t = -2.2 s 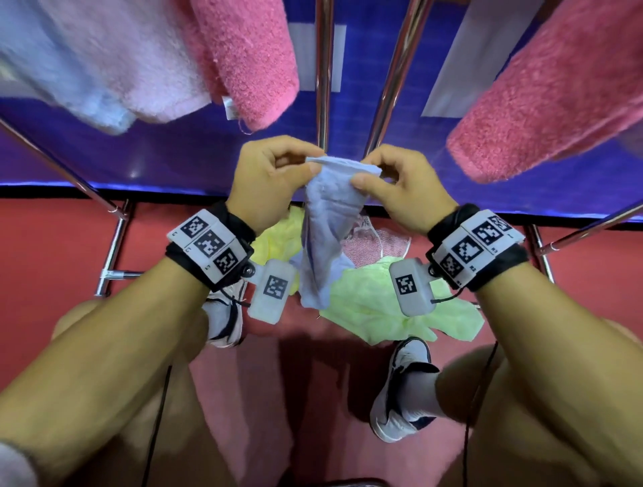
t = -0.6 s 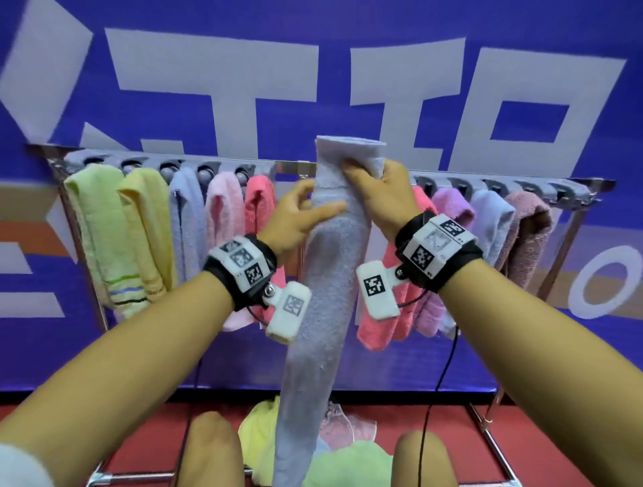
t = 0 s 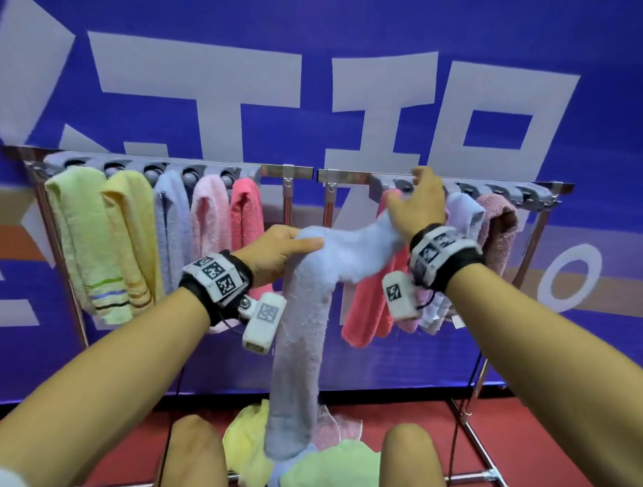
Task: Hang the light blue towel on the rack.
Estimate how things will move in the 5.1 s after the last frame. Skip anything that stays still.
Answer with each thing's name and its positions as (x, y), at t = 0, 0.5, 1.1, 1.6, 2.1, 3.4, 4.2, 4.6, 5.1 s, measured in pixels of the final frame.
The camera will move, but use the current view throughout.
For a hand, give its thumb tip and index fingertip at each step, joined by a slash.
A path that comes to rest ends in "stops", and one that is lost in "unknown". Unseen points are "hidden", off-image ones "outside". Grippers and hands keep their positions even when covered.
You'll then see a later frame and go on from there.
light blue towel: (309, 291) (295, 296) (295, 286) (268, 287) (207, 271) (11, 218) (61, 228) (58, 233) (63, 228)
left hand: (325, 247)/(324, 253) (315, 232)/(318, 244) (313, 226)/(319, 243) (271, 226)/(281, 238) (195, 219)/(195, 219) outside (38, 181)/(35, 166) (30, 173)/(27, 157) (52, 179)/(55, 165)
right hand: (391, 191)/(406, 179) (306, 213)/(304, 238) (317, 211)/(316, 229) (275, 225)/(266, 232) (193, 215)/(192, 200) outside (69, 164)/(57, 166) (57, 176)/(52, 173) (62, 179)/(59, 171)

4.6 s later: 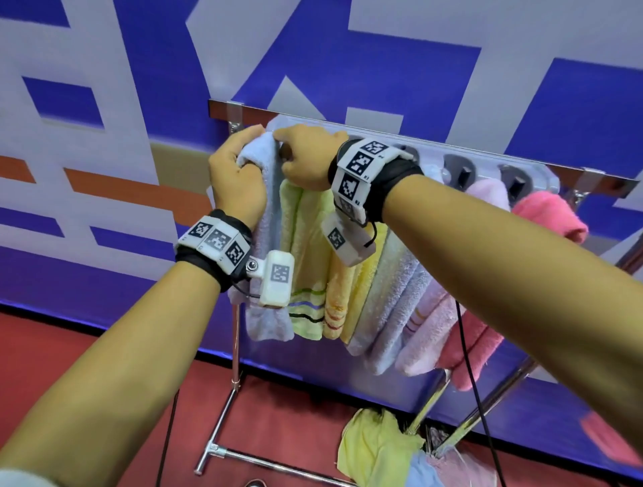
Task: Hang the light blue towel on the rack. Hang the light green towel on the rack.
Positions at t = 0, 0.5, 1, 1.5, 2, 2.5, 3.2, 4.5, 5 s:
left hand: (259, 152)/(259, 128) (281, 162)/(280, 140) (341, 156)/(326, 108) (508, 275)/(494, 208) (632, 366)/(640, 281) outside (526, 445)/(509, 401) (466, 455)/(457, 444) (480, 463)/(486, 464)
right hand: (291, 160)/(279, 153) (300, 166)/(289, 151) (373, 198)/(367, 170) (550, 278)/(544, 206) outside outside (535, 476)/(520, 454) outside (499, 451)/(499, 441)

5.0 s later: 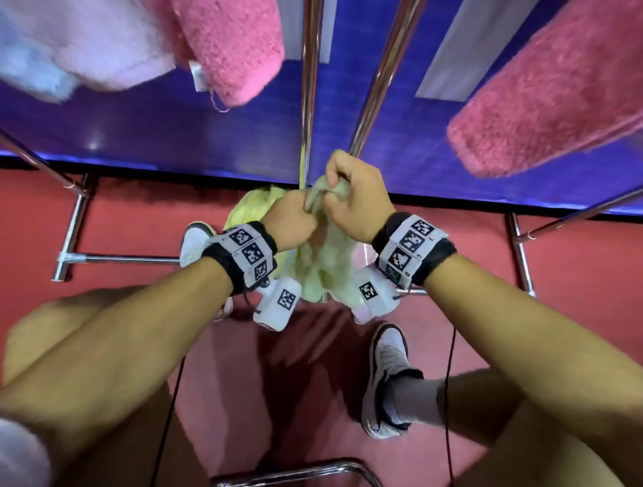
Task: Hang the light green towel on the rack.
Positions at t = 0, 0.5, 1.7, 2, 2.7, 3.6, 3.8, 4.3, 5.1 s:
light green towel: (325, 251) (326, 244) (325, 298) (327, 314) (323, 311) (319, 300) (311, 293) (310, 289) (318, 305)
left hand: (322, 219)/(327, 218) (318, 207)/(296, 217) (351, 284)/(364, 255) (355, 285)/(339, 263) (326, 249)/(330, 257) (298, 230)/(301, 231) (268, 217)/(272, 214) (242, 209)/(236, 212) (330, 248)/(331, 241)
right hand: (334, 199)/(332, 186) (366, 199)/(364, 197) (339, 275)/(340, 246) (372, 266)/(367, 265) (342, 290)/(361, 292) (349, 294)/(364, 287) (353, 285)/(376, 299) (391, 277)/(404, 287) (345, 263)/(356, 238)

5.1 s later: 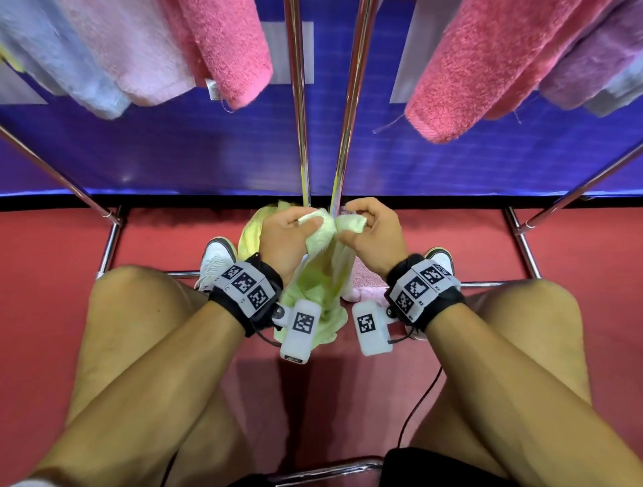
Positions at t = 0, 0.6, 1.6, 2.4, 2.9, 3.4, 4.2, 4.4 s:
light green towel: (320, 276) (318, 283) (321, 290) (317, 262) (309, 258) (312, 252) hidden hidden
left hand: (324, 219)/(324, 214) (336, 223)/(339, 217) (338, 243)/(342, 223) (298, 208)/(310, 198) (263, 199)/(268, 190) (254, 167)/(260, 153) unknown
right hand: (338, 235)/(345, 212) (340, 238)/(336, 227) (339, 229)/(346, 237) (344, 256)/(355, 265) (354, 213)/(364, 181) (377, 160)/(384, 193) unknown

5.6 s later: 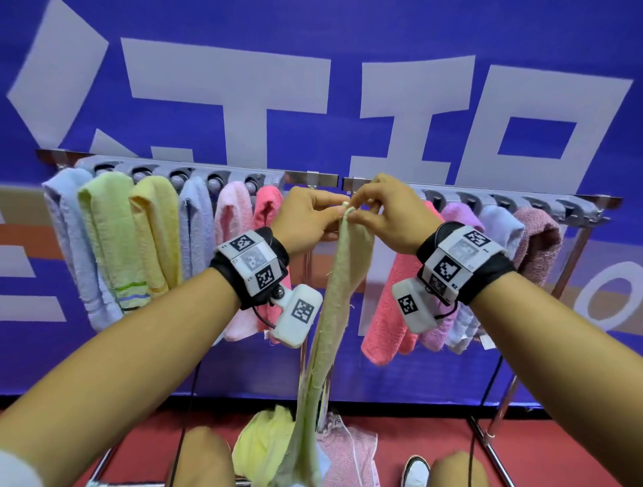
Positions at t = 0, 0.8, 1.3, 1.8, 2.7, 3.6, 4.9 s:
light green towel: (330, 331) (337, 341) (349, 302) (401, 324) (551, 268) outside (637, 234)
left hand: (345, 207)/(352, 203) (345, 231)/(341, 204) (357, 282)/(354, 293) (407, 256)/(404, 263) (465, 255)/(470, 258) (572, 243)/(590, 250) (578, 243)/(550, 213)
right hand: (346, 215)/(349, 212) (346, 218)/(352, 228) (437, 167)/(438, 176) (417, 216)/(409, 236) (528, 251)/(516, 237) (591, 243)/(560, 259) (573, 197)/(577, 201)

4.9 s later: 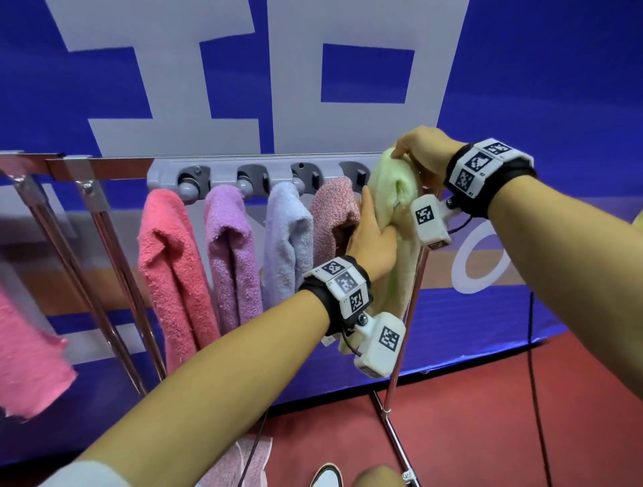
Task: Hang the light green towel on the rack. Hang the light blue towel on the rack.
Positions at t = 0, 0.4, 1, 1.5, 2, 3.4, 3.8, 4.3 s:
light green towel: (397, 231) (392, 262) (369, 305) hidden hidden hidden hidden hidden
left hand: (398, 222)/(370, 182) (398, 238)/(377, 187) (376, 266)/(391, 224) (246, 196)/(253, 161) (100, 285)/(89, 221) (104, 470)/(102, 418) (129, 468)/(121, 432) (135, 475)/(129, 442)
right hand: (390, 158)/(396, 163) (385, 174)/(389, 183) (384, 213)/(383, 183) (263, 210)/(267, 166) (69, 300)/(83, 219) (122, 477)/(138, 420) outside/(169, 449) outside/(185, 484)

